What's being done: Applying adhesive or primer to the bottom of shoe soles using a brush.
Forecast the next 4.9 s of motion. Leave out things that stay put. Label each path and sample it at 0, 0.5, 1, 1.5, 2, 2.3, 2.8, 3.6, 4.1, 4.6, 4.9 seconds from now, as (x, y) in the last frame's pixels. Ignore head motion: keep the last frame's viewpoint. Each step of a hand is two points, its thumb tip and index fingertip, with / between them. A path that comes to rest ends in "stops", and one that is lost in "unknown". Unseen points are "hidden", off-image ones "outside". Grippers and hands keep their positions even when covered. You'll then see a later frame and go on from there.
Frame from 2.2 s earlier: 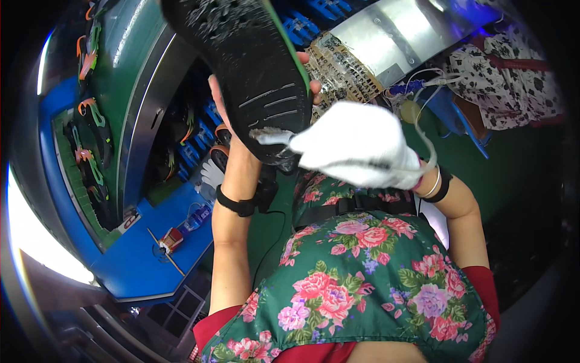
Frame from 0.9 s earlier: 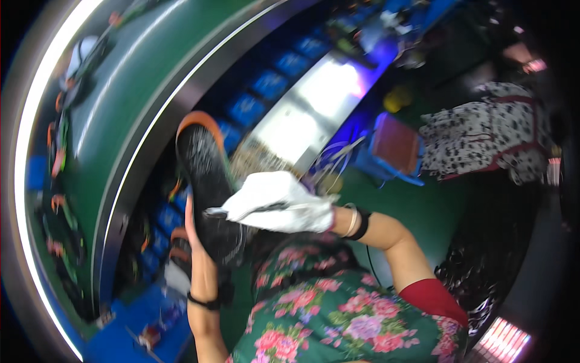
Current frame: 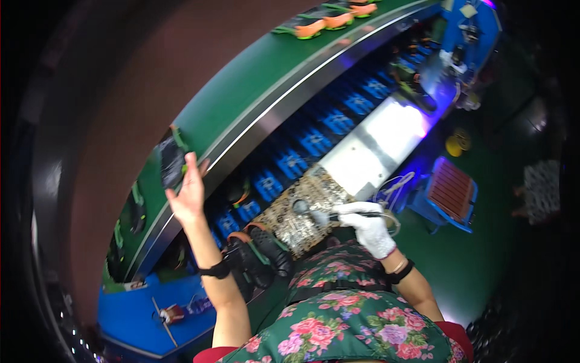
glue brush with feed tube: (333, 217) (331, 221) (344, 201) (403, 176) (422, 156) (438, 152) (424, 147) (393, 139) (373, 156) (357, 148) (359, 142)
black sole with orange heel: (299, 29) (299, 29) (299, 29) (288, 26) outside outside (339, 8) (321, 117) (360, 168) (350, 161) (350, 161)
left hand: (169, 188)/(193, 158) (184, 175)/(148, 178) (244, 109)/(218, 77) (300, 45)/(288, 40) (350, 6)/(345, 1) outside (306, 0)/(314, 6) (311, 151)/(324, 139) (335, 181)/(359, 171) (313, 163)/(341, 150) (309, 161)/(338, 147)
right hand: (345, 219)/(338, 211) (341, 221)/(337, 215) (353, 203)/(350, 195) (413, 182)/(412, 174) (429, 164)/(430, 156) (445, 161)/(447, 152) (433, 153)/(431, 146) (405, 153)/(401, 141) (387, 163)/(379, 154) (369, 161)/(370, 152) (372, 156)/(369, 148)

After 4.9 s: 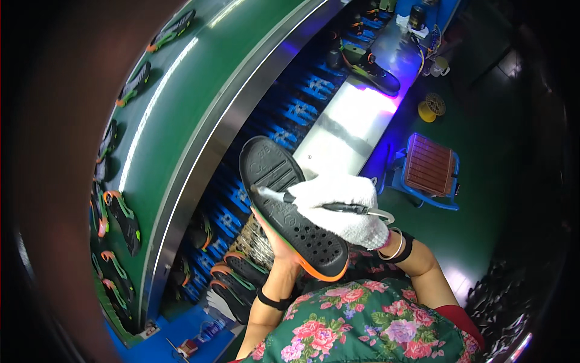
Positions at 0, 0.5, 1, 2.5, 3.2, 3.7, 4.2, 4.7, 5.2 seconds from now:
glue brush with feed tube: (291, 198) (321, 189) (325, 204) (259, 250) (284, 235) (283, 227) (259, 232) (248, 215) (262, 251)
black sole with orange heel: (290, 209) (312, 207) (313, 219) (261, 261) (286, 256) (292, 247) (271, 241) hidden hidden
left hand: (250, 211)/(278, 184) (259, 207)/(284, 184) (271, 192)/(304, 171) (222, 249)/(246, 224) (237, 248)/(272, 218) (252, 250)/(272, 220) (243, 252)/(266, 215) unknown
right hand: (309, 209)/(303, 202) (334, 213)/(327, 197) (331, 220)/(324, 208) (266, 263)/(256, 249) (297, 245)/(286, 232) (307, 245)/(297, 238) (287, 252)/(267, 243) (273, 241)/(256, 234) (278, 267)/(263, 264)

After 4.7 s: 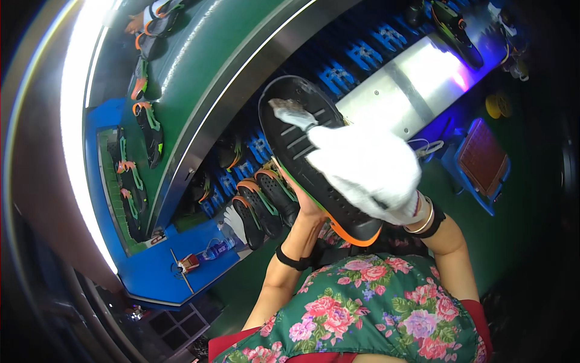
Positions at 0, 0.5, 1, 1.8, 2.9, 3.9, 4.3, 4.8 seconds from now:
glue brush with feed tube: (314, 131) (315, 181) (329, 171) (325, 192) (342, 177) (359, 182) (360, 186) (361, 186)
black sole with orange heel: hidden hidden hidden (301, 143) (289, 137) (289, 125) (296, 119) (300, 110)
right hand: (335, 173)/(320, 157) (328, 208)/(312, 199) (340, 202)/(332, 192) (339, 212)/(325, 203) (359, 189)/(356, 183) (372, 202)/(370, 195) (374, 205)/(371, 196) (370, 209)/(367, 202)

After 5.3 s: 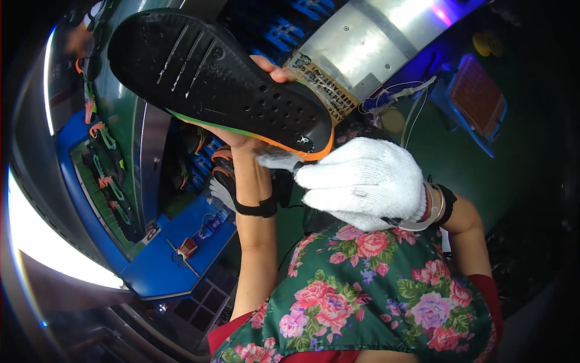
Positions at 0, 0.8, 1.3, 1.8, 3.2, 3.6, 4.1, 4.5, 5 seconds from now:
glue brush with feed tube: (302, 166) (324, 156) (321, 167) (334, 174) (335, 177) (341, 173) (360, 98) (375, 85) (319, 42)
black sole with orange heel: (220, 86) (203, 99) (217, 82) (237, 73) (327, 92) (320, 98) (319, 84) (315, 75) (305, 85)
left hand: (172, 110)/(255, 60) (185, 126)/(243, 79) (185, 98)/(260, 62) (188, 87)/(278, 60) (284, 45)/(336, 66) (273, 52)/(337, 75) (309, 84)/(335, 74) (263, 96)/(316, 70) (269, 100)/(317, 67)
right hand: (325, 197)/(310, 196) (348, 182)/(342, 176) (345, 197)/(335, 195) (361, 182)/(355, 172) (360, 182)/(351, 183) (359, 177)/(353, 174) (367, 119)/(353, 105) (386, 119)/(387, 101) (353, 93)/(334, 72)

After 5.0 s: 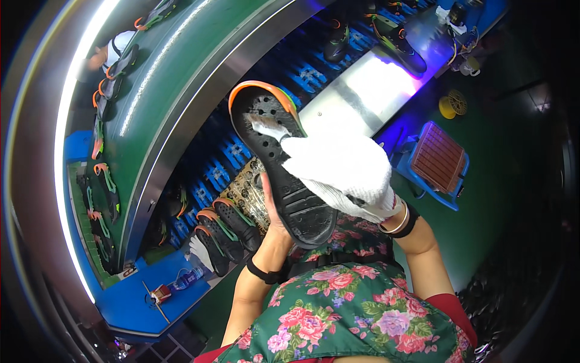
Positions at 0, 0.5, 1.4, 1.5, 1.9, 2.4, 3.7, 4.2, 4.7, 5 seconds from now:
glue brush with feed tube: (288, 139) (292, 154) (303, 153) (291, 182) (294, 205) (299, 181) (298, 201) (301, 221) (302, 219) (299, 123)
black sole with orange heel: (281, 165) (282, 146) (263, 132) (262, 129) (245, 134) (251, 126) (286, 150) (298, 152) (291, 143) (292, 166)
left hand: (253, 175)/(292, 151) (263, 175)/(289, 159) (240, 145)/(281, 113) (237, 143)/(290, 111) (230, 146)/(270, 113) (229, 132)/(290, 104) (239, 144)/(287, 135) (254, 147)/(278, 146) (254, 150)/(283, 142) (265, 170)/(297, 159)
right hand: (308, 173)/(295, 159) (302, 187)/(286, 175) (309, 184)/(302, 171) (298, 206)/(288, 196) (317, 223)/(310, 215) (312, 208)/(304, 201) (317, 222)/(307, 217) (322, 242)/(306, 244) (315, 220)/(313, 214) (316, 139)/(305, 132)

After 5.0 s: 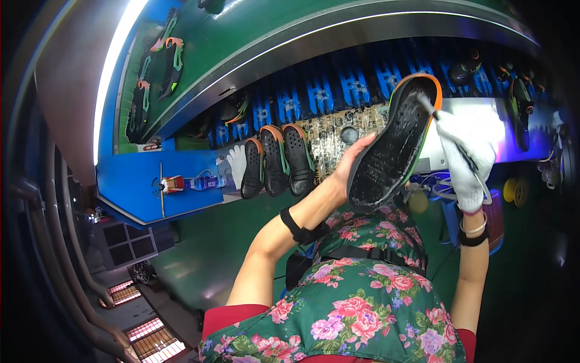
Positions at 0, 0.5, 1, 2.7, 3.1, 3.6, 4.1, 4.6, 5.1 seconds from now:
glue brush with feed tube: (438, 116) (387, 162) (396, 166) (481, 182) (468, 162) (452, 167) (463, 115) (423, 132) (438, 143)
black sole with orange heel: (394, 145) (323, 147) (322, 152) stops
black sole with orange heel: hidden hidden hidden (477, 3) (460, 89) (489, 189) (470, 170) (452, 141) (451, 157)
left hand: (370, 132)/(404, 143) (304, 150)/(326, 148) (305, 179)/(325, 182) outside (371, 73)/(387, 81) (368, 123)/(412, 121) (371, 135)/(412, 127) (355, 135)/(399, 134) (346, 133)/(401, 137)
right hand: (442, 140)/(439, 128) (398, 170)/(395, 160) (406, 172)/(405, 162) (480, 200)/(484, 194) (471, 185)/(477, 168) (454, 189)/(461, 181) (448, 163)/(454, 139) (417, 190)/(420, 166) (432, 180)/(440, 170)

